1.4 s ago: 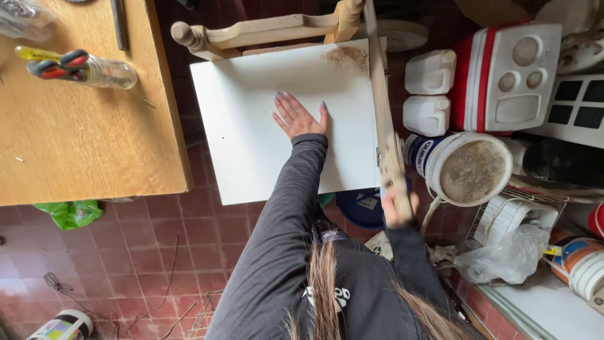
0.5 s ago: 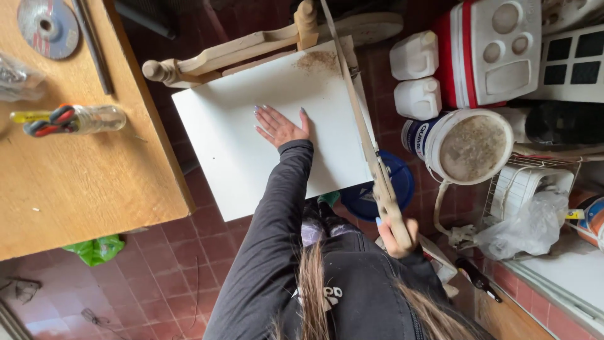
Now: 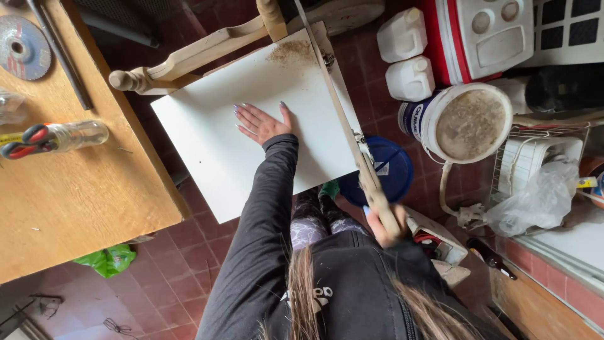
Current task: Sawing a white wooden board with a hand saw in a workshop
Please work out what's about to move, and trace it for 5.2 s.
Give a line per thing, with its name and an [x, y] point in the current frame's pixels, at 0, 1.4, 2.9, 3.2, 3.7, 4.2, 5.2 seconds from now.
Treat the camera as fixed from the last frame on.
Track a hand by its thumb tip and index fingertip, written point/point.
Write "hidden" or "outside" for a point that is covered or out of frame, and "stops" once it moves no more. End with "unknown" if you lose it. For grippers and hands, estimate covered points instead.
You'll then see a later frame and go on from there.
hand saw with wooden handle: [351, 140] [354, 154] [350, 134] [351, 135] [350, 158] [346, 134] [354, 154]
left hand: [283, 104]/[244, 103] [261, 219]/[249, 208] [268, 189]/[232, 176] [299, 133]/[275, 113] [308, 118]/[274, 107] [305, 118]/[271, 107] [302, 118]/[269, 107]
right hand: [370, 206]/[370, 215] [373, 214]/[381, 222] [373, 209]/[375, 221] [368, 212]/[370, 223] [373, 251]/[376, 253] [375, 220]/[373, 219] [370, 228]/[366, 229]

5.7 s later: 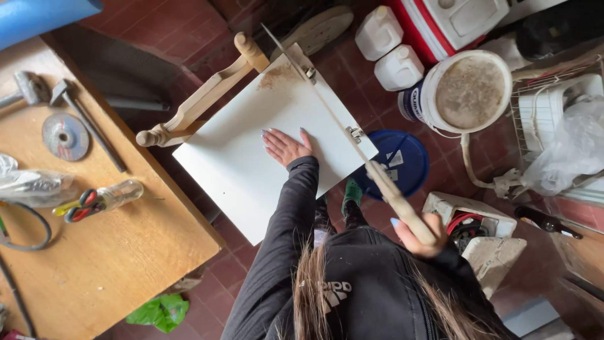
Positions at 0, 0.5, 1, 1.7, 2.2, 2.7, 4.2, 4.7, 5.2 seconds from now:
hand saw with wooden handle: [355, 146] [346, 134] [343, 128] [323, 100] [323, 102] [330, 99] [321, 96] stops
right hand: [402, 224]/[399, 223] [380, 198]/[378, 201] [399, 211]/[401, 211] [375, 168]/[388, 184] [372, 171]/[381, 184] [371, 162]/[387, 158] [354, 148]/[365, 146] [366, 155]/[372, 158] [362, 159]/[372, 162]

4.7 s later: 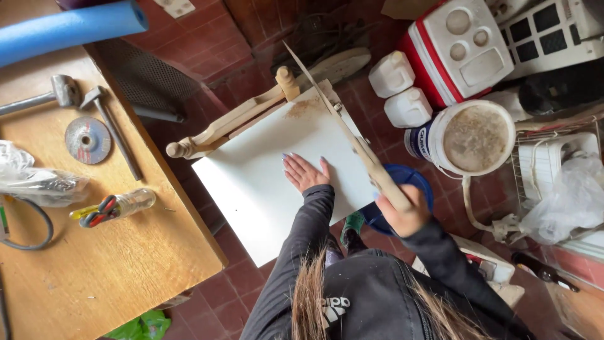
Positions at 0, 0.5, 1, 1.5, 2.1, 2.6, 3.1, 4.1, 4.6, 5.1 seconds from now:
hand saw with wooden handle: [348, 133] [347, 134] [346, 130] [350, 132] [356, 142] [352, 135] [353, 135] [362, 140] [351, 136] [351, 141]
right hand: [386, 194]/[391, 198] [381, 197]/[391, 201] [373, 191]/[382, 191] [378, 186]/[387, 185] [379, 202]/[387, 201] [369, 188]/[378, 199] [365, 199]/[374, 209] [369, 204]/[378, 209] [361, 199]/[373, 207] [357, 203]/[370, 212]

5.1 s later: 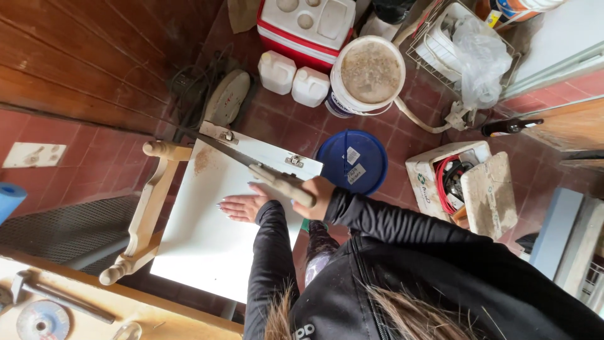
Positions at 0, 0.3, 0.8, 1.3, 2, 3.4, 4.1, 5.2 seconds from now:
hand saw with wooden handle: [243, 160] [289, 179] [281, 183] [242, 150] [236, 166] [454, 267] outside outside
left hand: [250, 181]/[223, 197] [252, 182]/[225, 197] [253, 184]/[225, 199] [251, 182]/[223, 199] [254, 179]/[215, 192] [345, 297]/[337, 292] outside/[352, 339] [352, 319]/[344, 313]
right hand: [287, 203]/[305, 200] [346, 229]/[358, 226] [338, 230]/[347, 231] [292, 184]/[304, 184] [305, 212]/[318, 209] [517, 313]/[522, 315] outside outside

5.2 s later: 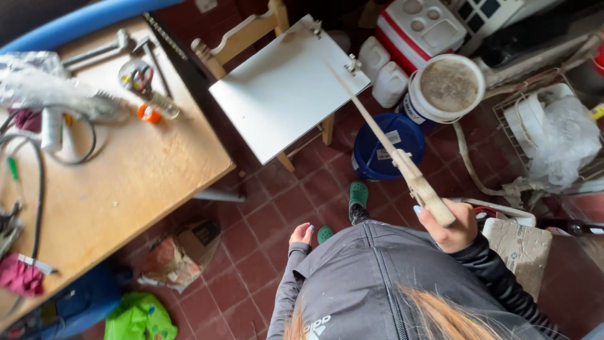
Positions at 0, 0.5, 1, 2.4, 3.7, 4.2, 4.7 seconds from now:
hand saw with wooden handle: [382, 139] [386, 81] [379, 51] [317, 26] [334, 15] [338, 36] [340, 30]
left hand: [314, 222]/[311, 218] [327, 181]/[323, 177] [326, 162]/[321, 157] [299, 71]/[276, 82] stops
right hand: [431, 210]/[419, 210] [423, 140]/[427, 147] [421, 96]/[424, 108] [346, 56]/[350, 60] [362, 40]/[362, 44] [367, 61]/[366, 66] [368, 57]/[368, 62]

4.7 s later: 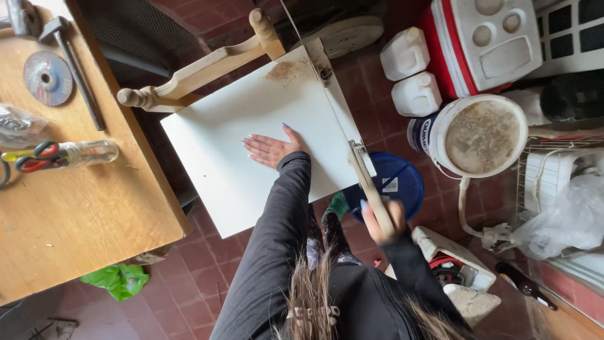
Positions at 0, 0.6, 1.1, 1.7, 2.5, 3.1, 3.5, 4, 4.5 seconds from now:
hand saw with wooden handle: [344, 132] [351, 155] [348, 140] [353, 145] [356, 152] [353, 161] [366, 182] stops
right hand: [367, 202]/[366, 205] [377, 228]/[377, 234] [379, 211]/[377, 217] [377, 216]/[379, 215] [377, 221]/[382, 224] [373, 232]/[376, 234] [388, 240]/[382, 243] [405, 256]/[406, 255] [376, 237]/[377, 241]

